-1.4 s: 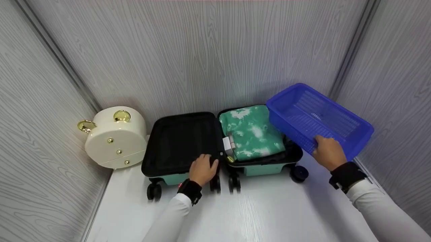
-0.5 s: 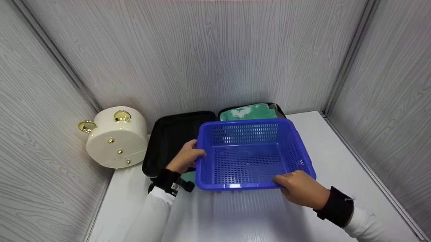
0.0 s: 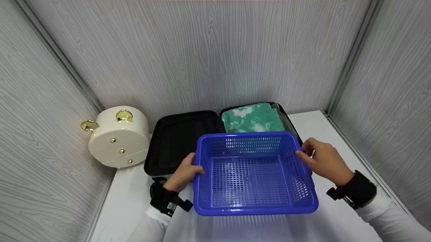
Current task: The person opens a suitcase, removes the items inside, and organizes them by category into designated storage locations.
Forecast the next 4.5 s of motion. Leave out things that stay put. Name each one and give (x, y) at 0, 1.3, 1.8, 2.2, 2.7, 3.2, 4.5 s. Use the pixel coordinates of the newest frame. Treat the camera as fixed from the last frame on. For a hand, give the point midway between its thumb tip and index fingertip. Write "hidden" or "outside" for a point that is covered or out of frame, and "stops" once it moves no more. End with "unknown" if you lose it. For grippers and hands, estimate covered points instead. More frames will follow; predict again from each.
blue plastic basket: (255, 175) (260, 205) stops
green tie-dye garment: (253, 120) (253, 120) (253, 120) (253, 120) (253, 120) (253, 120) (238, 127)
left hand: (200, 162) (208, 193) (208, 200) (208, 202) (210, 161) (233, 145) (233, 142)
right hand: (294, 152) (297, 186) (296, 190) (296, 190) (292, 152) (277, 133) (264, 124)

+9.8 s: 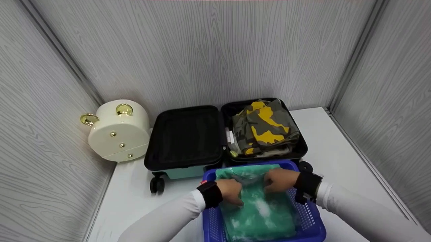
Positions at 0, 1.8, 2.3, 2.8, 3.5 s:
left hand: (236, 197) (243, 140) (242, 134) (240, 122) (243, 128)
right hand: (265, 184) (286, 131) (286, 127) (286, 126) (274, 125)

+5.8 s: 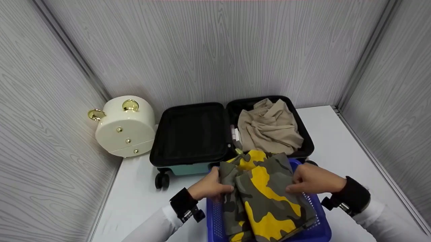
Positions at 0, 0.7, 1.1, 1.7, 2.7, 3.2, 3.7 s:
left hand: (228, 176) (243, 196) (244, 196) (245, 125) (248, 124) (249, 131) (251, 134)
right hand: (293, 186) (271, 202) (270, 200) (283, 122) (277, 130) (276, 139) (279, 130)

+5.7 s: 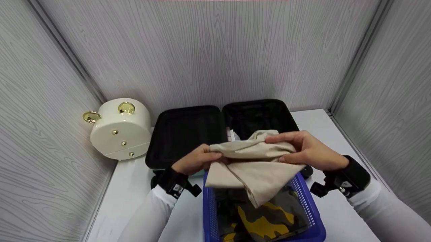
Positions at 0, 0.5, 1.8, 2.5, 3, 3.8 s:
beige drawstring shorts: (255, 165) (256, 191) (259, 198) stops
left hand: (224, 156) (230, 193) (244, 201) (204, 193) (208, 207) (207, 206)
right hand: (269, 148) (270, 196) (260, 204) (292, 169) (298, 190) (300, 199)

